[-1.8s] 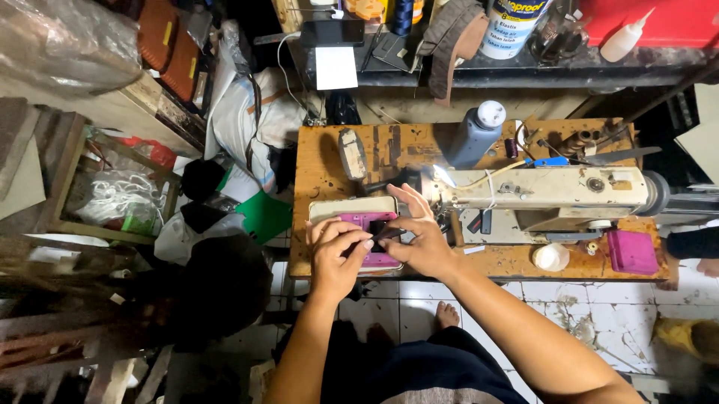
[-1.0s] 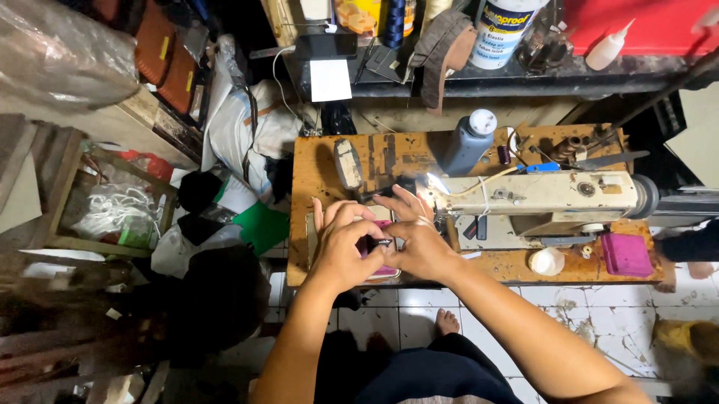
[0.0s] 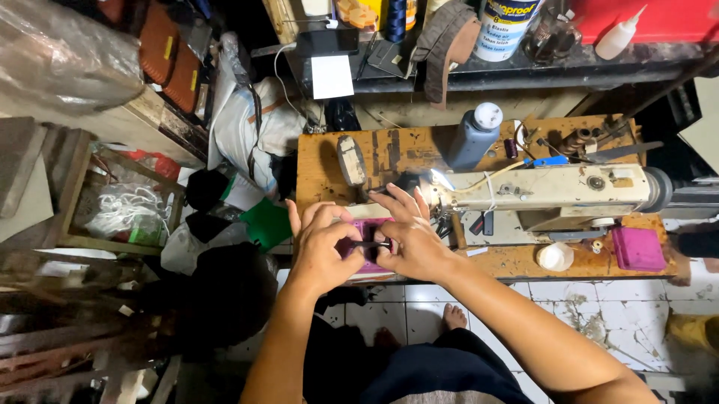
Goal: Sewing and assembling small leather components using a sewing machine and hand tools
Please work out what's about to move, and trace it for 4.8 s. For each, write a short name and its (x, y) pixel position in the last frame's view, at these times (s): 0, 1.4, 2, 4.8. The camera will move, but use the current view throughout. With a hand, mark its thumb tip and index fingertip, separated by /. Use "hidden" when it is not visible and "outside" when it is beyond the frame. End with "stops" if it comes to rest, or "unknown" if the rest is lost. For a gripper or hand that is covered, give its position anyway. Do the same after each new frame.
black leather tag with red lettering: (372, 244) (390, 246) (421, 229) hidden
left hand: (362, 252)/(355, 245) (386, 254)/(382, 248) (415, 234)/(410, 227) unknown
right hand: (383, 253)/(383, 244) (404, 251)/(405, 242) (437, 243)/(439, 234) outside

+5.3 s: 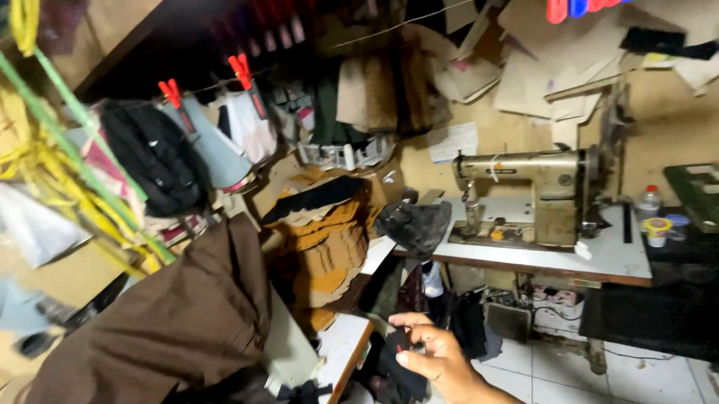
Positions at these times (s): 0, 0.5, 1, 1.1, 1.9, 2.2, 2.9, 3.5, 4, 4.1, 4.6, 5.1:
black leather tag with red lettering: (399, 343) (464, 201) (516, 115) (511, 109) (378, 100) (389, 95) (382, 78) (377, 74) (378, 75) (374, 74) (325, 84) (289, 98)
red clothespin: (556, 10) (556, 10) (476, 18) (461, 19) (360, 28) (362, 36) (364, 48) (364, 49) (364, 48) (360, 47) (310, 57) (274, 72)
right hand: (399, 353)/(407, 353) (462, 214)/(469, 216) (510, 127)/(514, 127) (505, 120)/(511, 121) (379, 114)/(387, 113) (390, 107)/(396, 106) (383, 92)/(392, 92) (377, 87)/(385, 88) (378, 88)/(384, 88) (374, 87)/(380, 88) (328, 97)/(335, 99) (293, 108)/(297, 110)

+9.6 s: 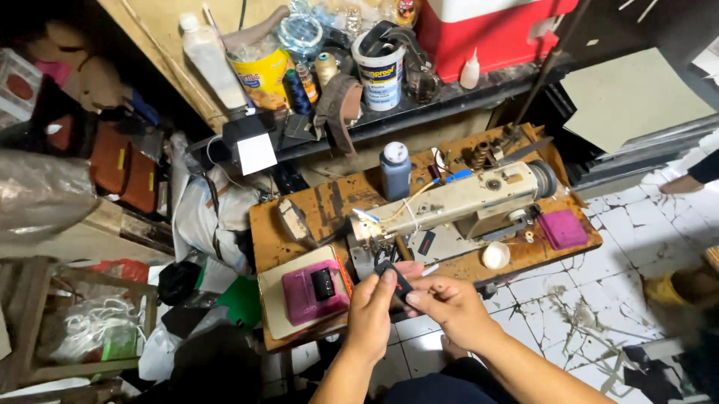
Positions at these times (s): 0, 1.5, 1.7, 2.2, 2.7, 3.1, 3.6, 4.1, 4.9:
black leather tag with red lettering: (398, 284) (362, 275) (335, 269) (323, 273) (322, 275) (320, 276) (312, 279) (320, 280) (327, 277)
left hand: (392, 272)/(414, 268) (354, 273)/(355, 258) (330, 265)/(336, 258) (320, 275)/(321, 272) (319, 277)/(318, 276) (313, 275)/(313, 275) (300, 284)/(300, 281) (308, 286)/(307, 283) (315, 286)/(313, 282)
right hand: (412, 299)/(403, 287) (371, 290)/(370, 278) (340, 279)/(339, 273) (326, 281)/(326, 273) (328, 284)/(325, 277) (330, 281)/(327, 277) (330, 282)/(328, 279) (336, 281)/(336, 276) (339, 280)/(338, 272)

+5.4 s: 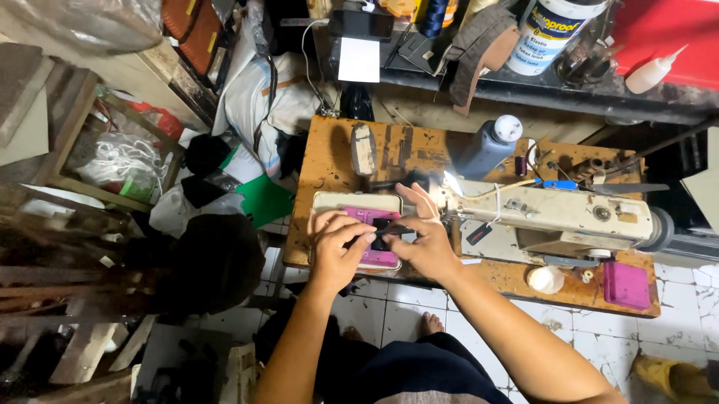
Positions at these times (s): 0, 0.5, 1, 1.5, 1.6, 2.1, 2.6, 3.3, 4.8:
black leather tag with red lettering: (388, 230) (384, 232) (382, 229) (374, 233) (373, 235) (384, 237) (396, 238) (396, 238) (483, 248)
left hand: (374, 233)/(375, 229) (382, 246)/(380, 224) (384, 238)/(382, 227) (366, 240)/(364, 231) (362, 240)/(359, 232) (372, 241)/(370, 235) (386, 244)/(384, 238) (391, 244)/(387, 239) (479, 239)/(479, 228)
right hand: (386, 241)/(388, 232) (389, 244)/(390, 235) (389, 244)/(391, 234) (387, 245)/(389, 236) (387, 246)/(389, 237) (399, 249)/(401, 241) (415, 248)/(418, 240) (410, 246)/(413, 236) (548, 288)/(533, 234)

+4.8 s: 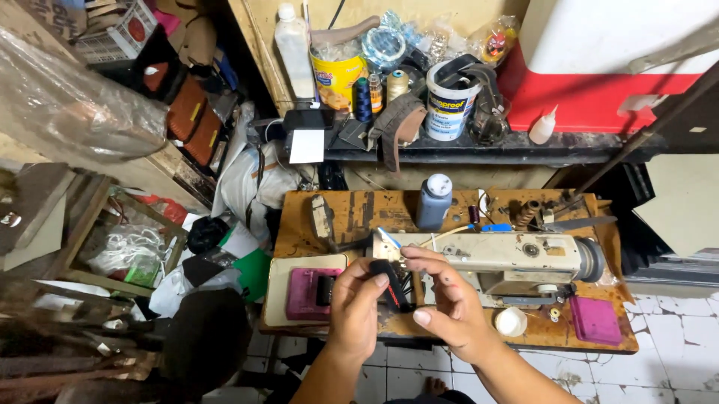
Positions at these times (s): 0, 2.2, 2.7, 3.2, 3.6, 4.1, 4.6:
black leather tag with red lettering: (389, 285) outside hidden hidden hidden hidden hidden
right hand: (417, 310)/(407, 266) outside unknown

